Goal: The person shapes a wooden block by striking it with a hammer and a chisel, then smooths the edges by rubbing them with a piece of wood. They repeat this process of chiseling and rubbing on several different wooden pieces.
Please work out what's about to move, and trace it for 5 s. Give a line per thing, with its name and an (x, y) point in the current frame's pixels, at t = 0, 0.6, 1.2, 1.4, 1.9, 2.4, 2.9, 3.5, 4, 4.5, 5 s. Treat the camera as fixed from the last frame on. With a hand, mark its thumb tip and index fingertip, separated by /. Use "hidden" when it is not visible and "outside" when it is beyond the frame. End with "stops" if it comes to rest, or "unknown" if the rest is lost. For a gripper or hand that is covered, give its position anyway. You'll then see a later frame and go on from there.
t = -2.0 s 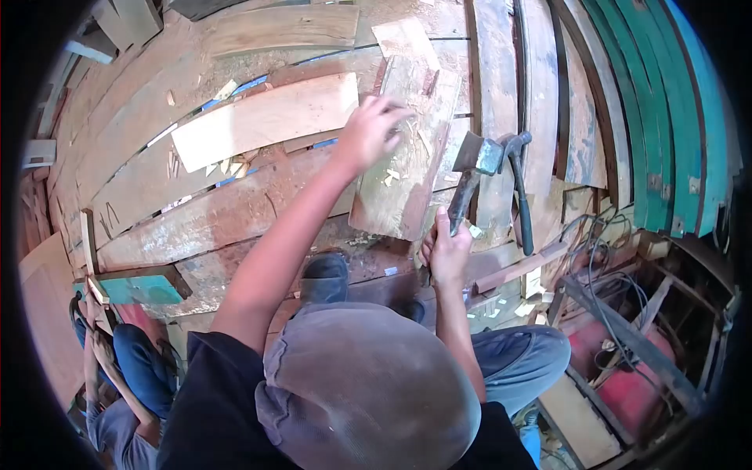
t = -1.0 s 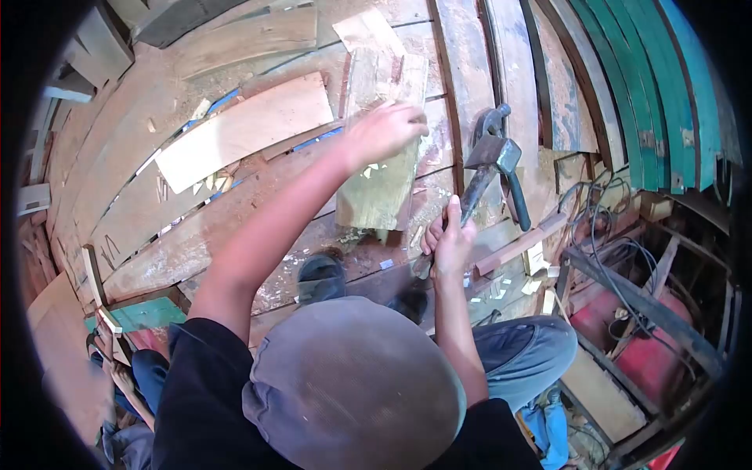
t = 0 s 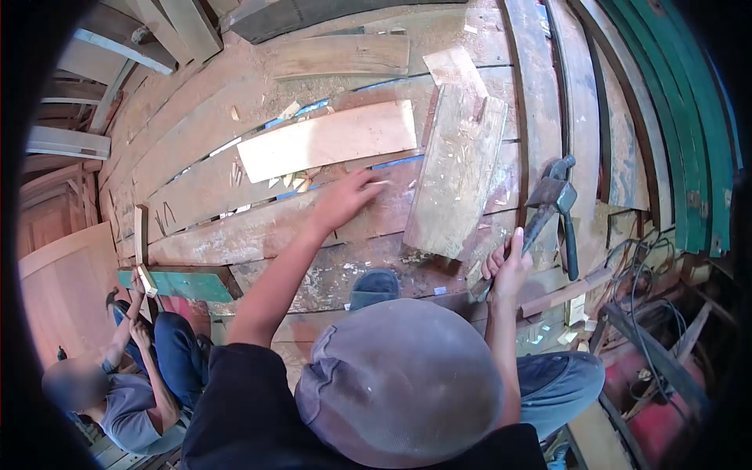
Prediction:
pale wooden board: (329, 139) (332, 129) (413, 77) (442, 57) (530, 81) (505, 90) (515, 80) (493, 72) (444, 75) (396, 72) (479, 6)
steel hatchet: (544, 211) (546, 203) (570, 209) (571, 202) (604, 205) (609, 214) (637, 204) (629, 198) stops
long wooden sanding stick: (564, 294) (564, 294) (564, 294) (564, 294) (564, 294) (564, 294) (564, 294) (564, 294) (564, 294) (604, 302) (685, 300)
small wood chip: (382, 183) (330, 189) hidden hidden hidden hidden hidden hidden hidden hidden hidden
left hand: (373, 199)/(385, 184) (300, 161)/(305, 106) (375, 108)/(431, 31) (431, 69)/(500, 49) (571, 147)/(575, 129) (560, 145)/(566, 125) (564, 137)/(567, 121) (530, 145)/(550, 126) outside (382, 67)/(382, 78) (503, 62)/(482, 29)
right hand: (523, 230)/(508, 247) (523, 228)/(510, 249) (553, 228)/(540, 245) (556, 220)/(545, 235) (615, 210)/(615, 219) (643, 219)/(647, 207) (687, 192)/(687, 185) (653, 268)/(660, 266) (543, 300)/(544, 310) (581, 341)/(578, 336) (650, 349)/(664, 337)

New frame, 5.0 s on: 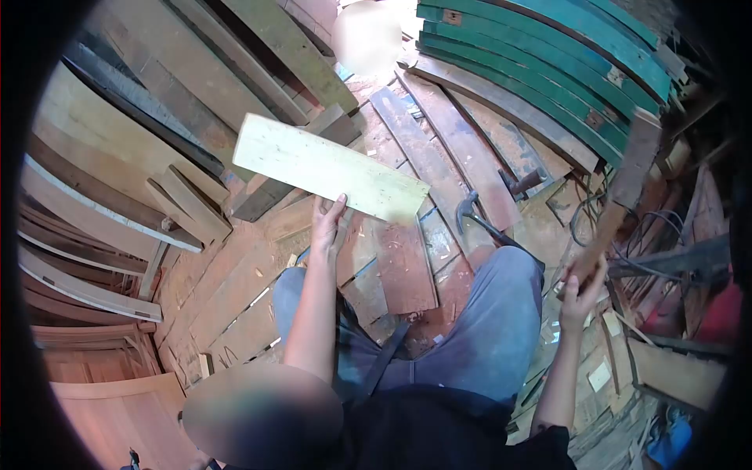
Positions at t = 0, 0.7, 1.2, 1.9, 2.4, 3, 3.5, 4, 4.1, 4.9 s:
pale wooden board: (329, 169) (350, 224) (349, 204) (344, 215) (341, 226) (321, 244) (329, 245) (332, 240) stops
long wooden sanding stick: (616, 202) (458, 173) (409, 186) (429, 230) (428, 195) (398, 218) (401, 254) (338, 238) (333, 241) (397, 242)
left hand: (343, 196)/(335, 181) (358, 234)/(339, 214) (341, 204)/(325, 183) (327, 226)/(314, 200) (313, 235)/(309, 209) (264, 242)/(259, 214) (288, 244)/(279, 214) (280, 237)/(272, 203) (279, 241)/(271, 208) (282, 236)/(268, 206)
right hand: (573, 271)/(595, 251) (476, 224)/(460, 226) (427, 249)/(429, 210) (440, 254)/(440, 232) (435, 228)/(437, 201) (419, 253)/(416, 227) (417, 288)/(416, 269) (379, 283)/(371, 258) (382, 278)/(378, 255) (401, 268)/(394, 243)

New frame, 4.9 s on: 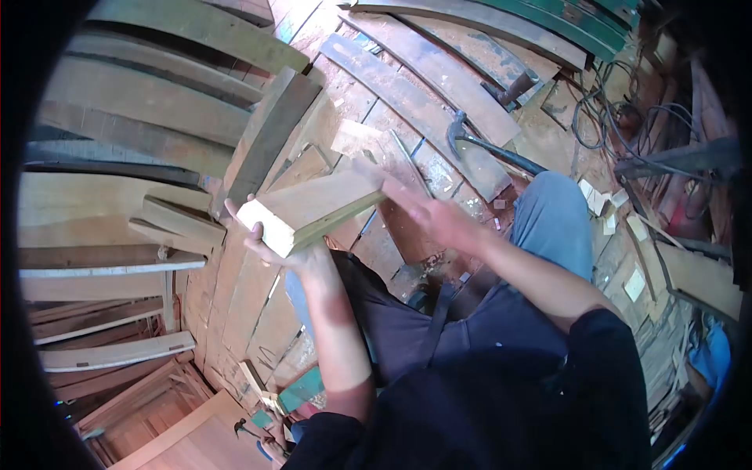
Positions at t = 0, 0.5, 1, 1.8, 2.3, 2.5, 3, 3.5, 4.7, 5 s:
pale wooden board: (310, 208) (311, 210) (307, 218) (298, 226) (288, 224) (292, 222) (293, 222) (292, 217) (267, 228) (275, 214)
steel hatchet: (512, 90) (512, 90) (512, 90) (512, 90) (512, 90) (512, 90) (512, 90) (512, 90) (558, 95) hidden
long wooden sanding stick: (390, 188) (320, 203) (375, 199) (334, 211) (382, 195) (295, 227) (287, 233) (411, 191) (458, 191) (458, 191)
left hand: (254, 226)/(233, 198) (255, 224)/(236, 197) (251, 233)/(236, 205) (237, 244)/(224, 217) (231, 248)/(216, 221) (227, 248)/(216, 219) (226, 248)/(216, 218) (241, 225)/(234, 191) (233, 219)/(244, 201) (240, 206)/(255, 185)
right hand: (402, 217)/(386, 190) (376, 240)/(360, 208) (407, 231)/(397, 202) (378, 249)/(363, 219) (388, 226)/(379, 202) (324, 273)/(308, 235) (317, 278)/(307, 243) (423, 227)/(418, 199) (604, 127)/(612, 128) (684, 100)/(687, 132)

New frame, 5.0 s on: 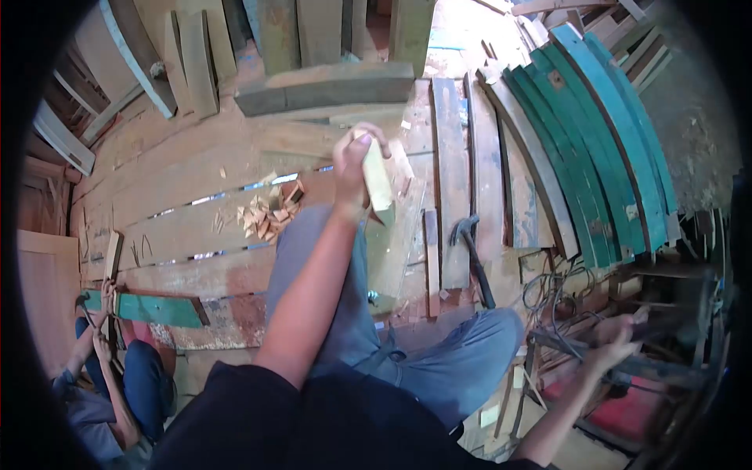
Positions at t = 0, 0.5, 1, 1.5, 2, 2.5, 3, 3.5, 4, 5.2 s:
pale wooden board: (376, 174) (369, 219) (320, 208) (330, 194) (351, 205) (380, 151) (398, 165) (349, 184) (311, 167) (400, 182)
steel hatchet: (656, 322) (519, 158) (394, 79) (410, 84) (441, 124) (638, 234) (555, 123) (445, 44) (414, 133) (501, 212)
left hand: (362, 138)/(380, 137) (364, 187)/(376, 189) (312, 227)/(324, 222) (309, 201)/(325, 200) (332, 187)/(344, 182) (364, 74)/(375, 85) (406, 98)/(417, 115) (369, 147)/(357, 167) (312, 128)/(325, 152) (385, 126)/(403, 152)

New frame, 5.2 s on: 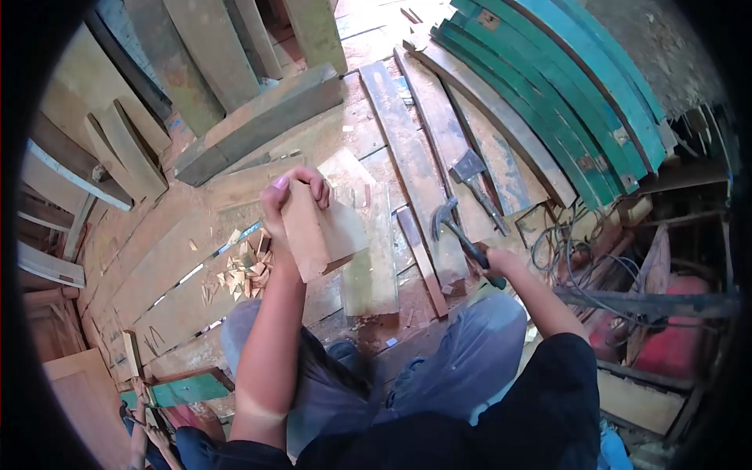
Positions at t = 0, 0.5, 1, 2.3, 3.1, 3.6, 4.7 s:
pale wooden board: (320, 230) (349, 237) (363, 261) (300, 249) (322, 238) (326, 229) (339, 256)
long wooden sanding stick: (422, 261) (422, 261) (420, 259) (414, 211) (381, 259) (375, 251) (375, 261)
left hand: (274, 177)/(314, 192) (319, 180)/(350, 201) (341, 212)/(345, 199) (227, 190)/(245, 174) (269, 188)/(236, 142) (271, 172)/(248, 147) (272, 209)/(268, 207)
right hand: (484, 272)/(492, 261) (491, 268)/(495, 259) (431, 306)/(441, 292) (438, 265)/(438, 240) (397, 292)/(395, 263) (404, 284)/(399, 257) (416, 310)/(408, 273)

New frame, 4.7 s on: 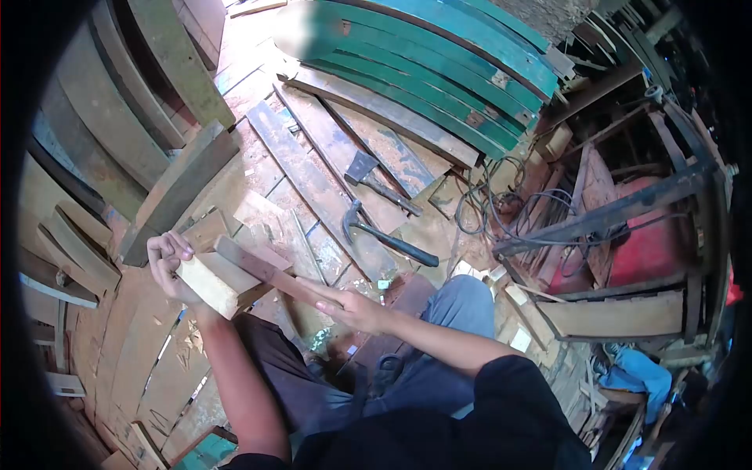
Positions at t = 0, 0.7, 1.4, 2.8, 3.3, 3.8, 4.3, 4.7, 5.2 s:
pale wooden board: (233, 278) (236, 276) (226, 264) (227, 263) (222, 270) (216, 281) (212, 276) (209, 271) (206, 278)
long wooden sanding stick: (276, 277) (264, 272) (287, 272) (315, 293) (290, 287) (294, 292) (287, 292) (284, 287) (314, 304)
left hand: (174, 257)/(171, 257) (174, 251)/(157, 225) (181, 236)/(175, 214) (182, 216)/(177, 214) (181, 226)/(175, 216) (169, 231)/(168, 229) (166, 225)/(169, 223) (164, 218)/(170, 218) (157, 223)/(163, 223)
right hand: (319, 307)/(304, 278) (315, 301)/(297, 275) (325, 306)/(315, 279) (328, 315)/(327, 297) (311, 325)/(308, 303) (310, 327)/(312, 305) (306, 330)/(307, 306) (311, 332)/(312, 309) (315, 321)/(312, 304)

